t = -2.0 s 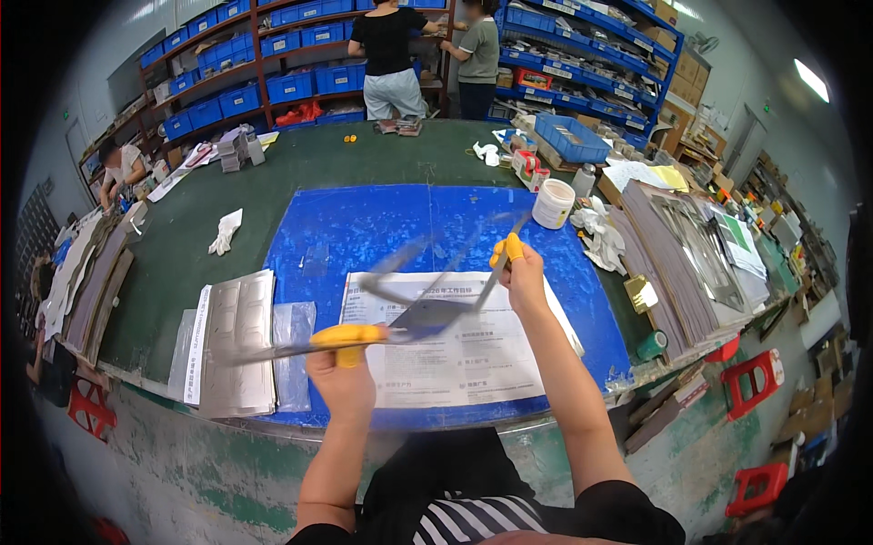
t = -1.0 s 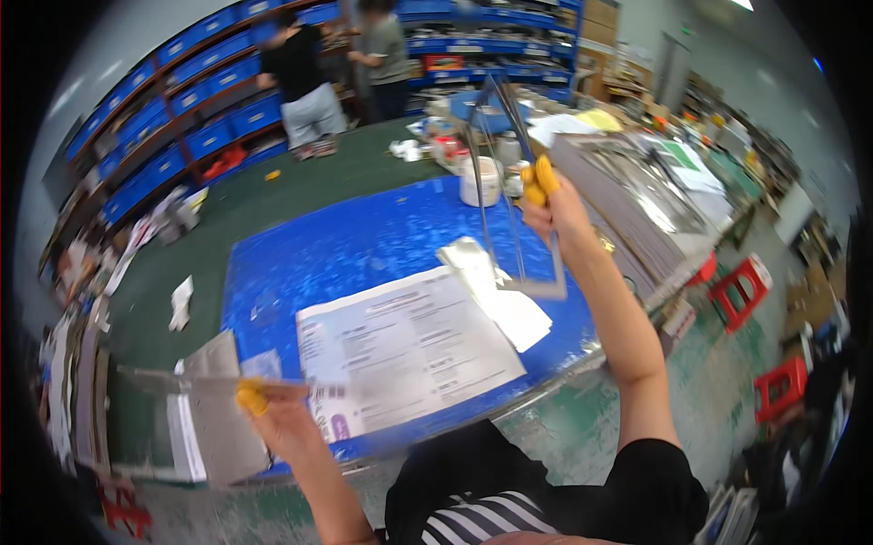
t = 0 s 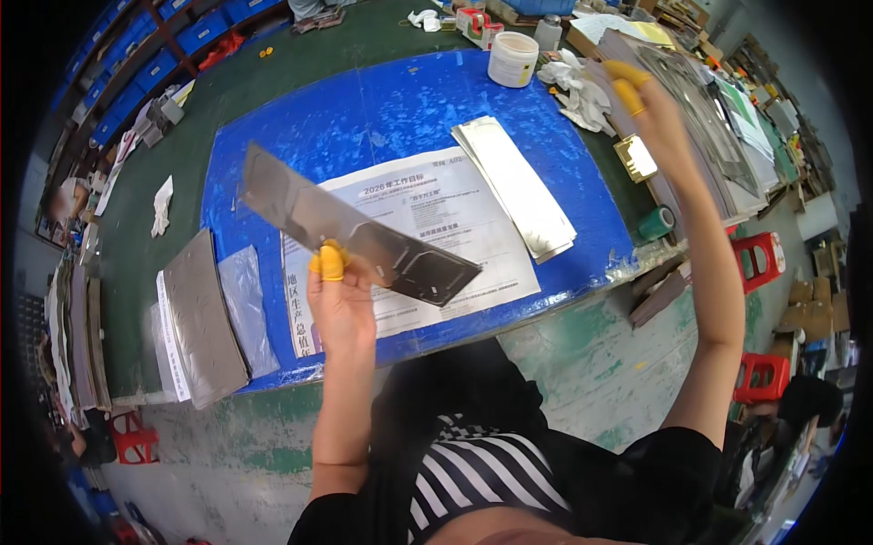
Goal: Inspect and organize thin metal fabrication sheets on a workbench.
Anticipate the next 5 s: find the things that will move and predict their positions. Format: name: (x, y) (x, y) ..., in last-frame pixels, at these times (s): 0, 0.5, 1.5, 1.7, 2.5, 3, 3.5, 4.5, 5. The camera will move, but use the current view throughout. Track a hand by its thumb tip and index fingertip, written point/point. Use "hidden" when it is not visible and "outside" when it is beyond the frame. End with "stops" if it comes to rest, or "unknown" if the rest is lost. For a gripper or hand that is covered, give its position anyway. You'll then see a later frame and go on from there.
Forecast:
narrow etched metal strip: (357, 232) (464, 213) (515, 184) (508, 189) stops
etched metal sheet: (202, 320) (202, 320) (202, 320) (202, 320) (182, 319) (297, 256) (319, 265) (383, 274) (373, 281)
left hand: (328, 256)/(334, 245) (436, 283)/(431, 258) (391, 322)/(387, 301) (281, 352)/(252, 330) (181, 379)/(179, 371) (216, 349)/(227, 321) (256, 339)/(260, 317) (307, 352)/(288, 333) (245, 378)/(219, 367)
right hand: (618, 90)/(613, 66) (484, 200)/(475, 192) (544, 158)/(541, 147) (536, 158)/(532, 143) (457, 209)/(440, 197) (415, 202)/(394, 191) (426, 208)/(411, 196) (441, 208)/(433, 183) (437, 207)/(434, 176)

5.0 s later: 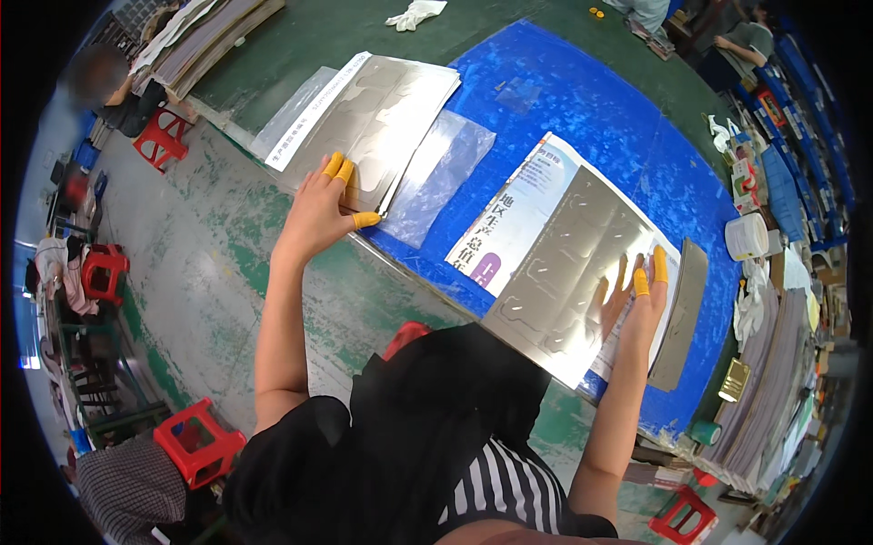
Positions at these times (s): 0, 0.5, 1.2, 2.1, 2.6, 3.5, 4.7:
etched metal sheet: (371, 136) (391, 95) (505, 186) (582, 269) (569, 270) stops
etched metal sheet: hidden hidden (379, 132) (379, 132) (379, 132) (370, 135) (472, 190)
left hand: (360, 209)/(346, 174) (259, 136)/(275, 122) (379, 168)/(403, 154) (558, 372)/(580, 360) (557, 374)/(574, 357) (376, 191)/(365, 184) (356, 170)/(385, 158)
right hand: (643, 275)/(658, 254) (646, 275)/(661, 254) (636, 274)/(642, 251) (630, 280)/(650, 254) (622, 279)/(636, 250) (624, 280)/(637, 250) (619, 286)/(629, 254)

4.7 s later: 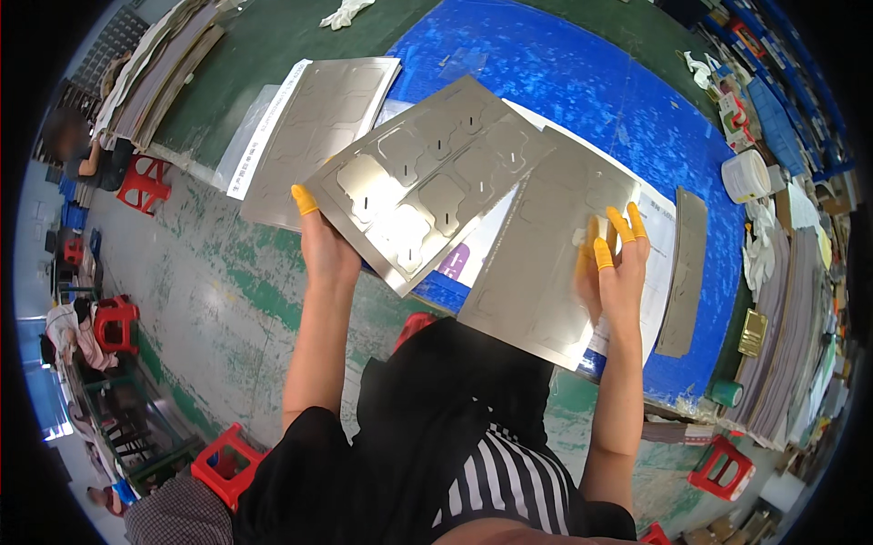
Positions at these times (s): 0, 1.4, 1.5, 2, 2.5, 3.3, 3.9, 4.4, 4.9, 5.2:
etched metal sheet: (426, 180) (558, 244) (556, 243) (560, 237) (575, 234) (636, 221) (575, 270) (594, 254) (582, 272) (599, 284)
left hand: (301, 188)/(332, 166) (552, 354)/(579, 334) (553, 352)/(580, 331) (561, 341)/(577, 322) (528, 209)/(490, 152) (565, 207)/(550, 232) (566, 277)/(577, 262) (554, 238)/(550, 240) (532, 250)/(541, 254) (547, 287)/(551, 275)
right hand: (609, 252)/(614, 217) (640, 233)/(640, 211) (645, 234)/(646, 211) (636, 232)/(630, 214) (629, 242)/(633, 211) (668, 271)/(676, 247) (602, 269)/(586, 251) (638, 278)/(630, 267) (612, 275)/(607, 258) (685, 253)/(669, 237)

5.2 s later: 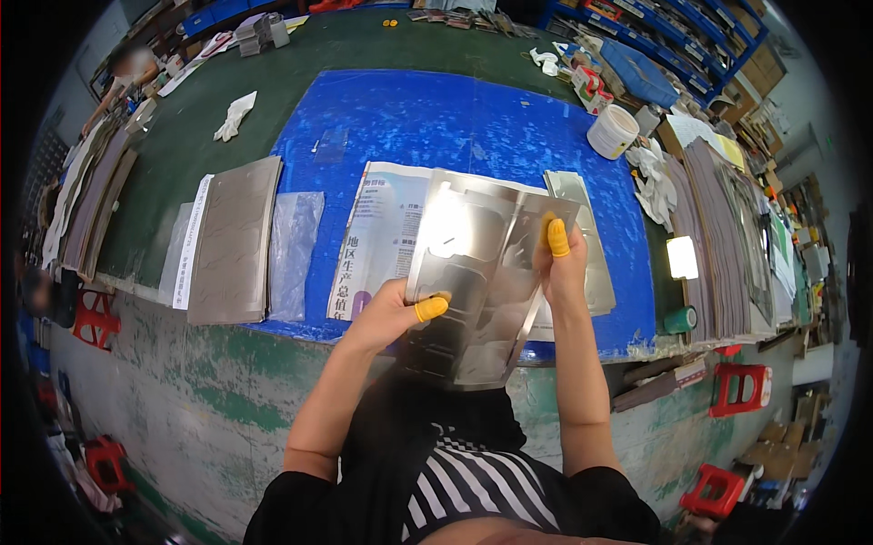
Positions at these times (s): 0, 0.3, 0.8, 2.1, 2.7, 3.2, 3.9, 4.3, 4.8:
etched metal sheet: (480, 279) (468, 296) (472, 318) (493, 270) (459, 275) (456, 273) (456, 295) (452, 297) (462, 303)
left hand: (439, 300)/(444, 290) (435, 257)/(442, 248) (448, 262)/(463, 260) (455, 190)/(469, 195) (444, 188)/(451, 191) (404, 240)/(405, 226) (436, 372)/(452, 369) (441, 374)/(452, 368) (448, 384)/(451, 378)
right hand: (555, 222)/(539, 216) (531, 243)/(516, 240) (551, 238)/(526, 238) (567, 183)/(550, 180) (478, 295)/(479, 268) (467, 297)/(469, 270) (462, 317)/(462, 289) (499, 328)/(499, 310) (497, 381)/(488, 381)

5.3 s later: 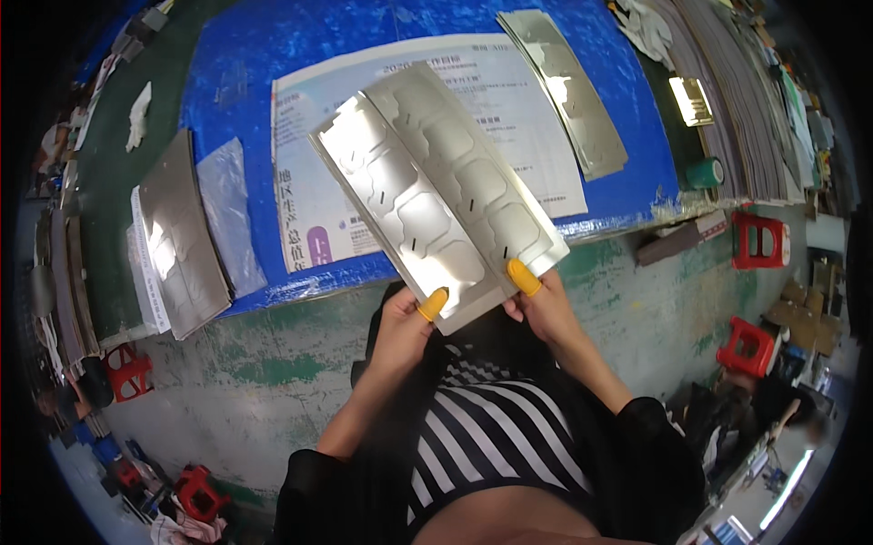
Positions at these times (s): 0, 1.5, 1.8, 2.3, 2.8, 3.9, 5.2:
etched metal sheet: (436, 193) (450, 206) (452, 205) (456, 199) (464, 202) (465, 189) (456, 186)
narrow etched metal strip: hidden hidden hidden hidden hidden (389, 219) (320, 267)
left hand: (440, 297)/(446, 280) (448, 313)/(459, 301) (446, 309)/(456, 298) (447, 300)/(454, 289) (447, 301)/(456, 285) (456, 303)/(465, 285) (479, 307)/(481, 270)
right hand: (514, 263)/(502, 261) (507, 293)/(515, 264) (509, 287)/(514, 270) (516, 294)/(514, 283) (523, 292)/(521, 276) (415, 270)/(417, 226) (432, 285)/(406, 247)

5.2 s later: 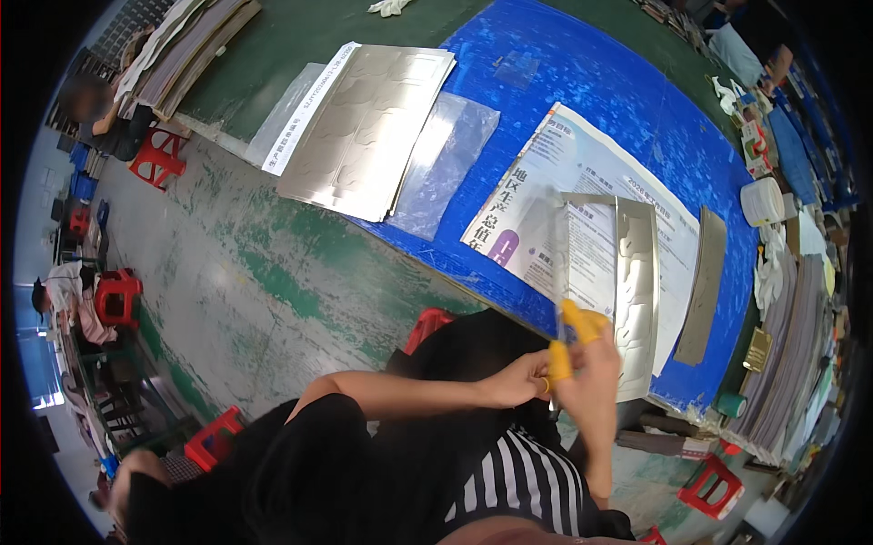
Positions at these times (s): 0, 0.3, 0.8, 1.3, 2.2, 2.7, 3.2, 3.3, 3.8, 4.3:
etched metal sheet: (614, 293) (613, 300) (587, 296) (592, 287) (621, 309) (629, 314) (629, 286) (630, 282) (634, 334) (643, 314)
narrow etched metal strip: (562, 279) (593, 282) (613, 302) (609, 294) (709, 293) stops
left hand: (560, 384)/(579, 360) (554, 384)/(575, 364) (562, 379)/(576, 362) (555, 379)/(570, 363) (555, 367)/(568, 362) (560, 358)/(576, 350) (531, 334)/(543, 324) (514, 327)/(519, 316) (618, 281)/(621, 258) (609, 267)/(622, 253)
right hand: (564, 346)/(572, 308) (586, 346)/(600, 314) (621, 334)/(626, 315) (619, 328)/(625, 306) (720, 307)/(723, 296) (685, 303)/(680, 304) (680, 281)/(673, 276) (677, 286)/(671, 282) (634, 344)/(645, 327) (649, 324)/(654, 306)

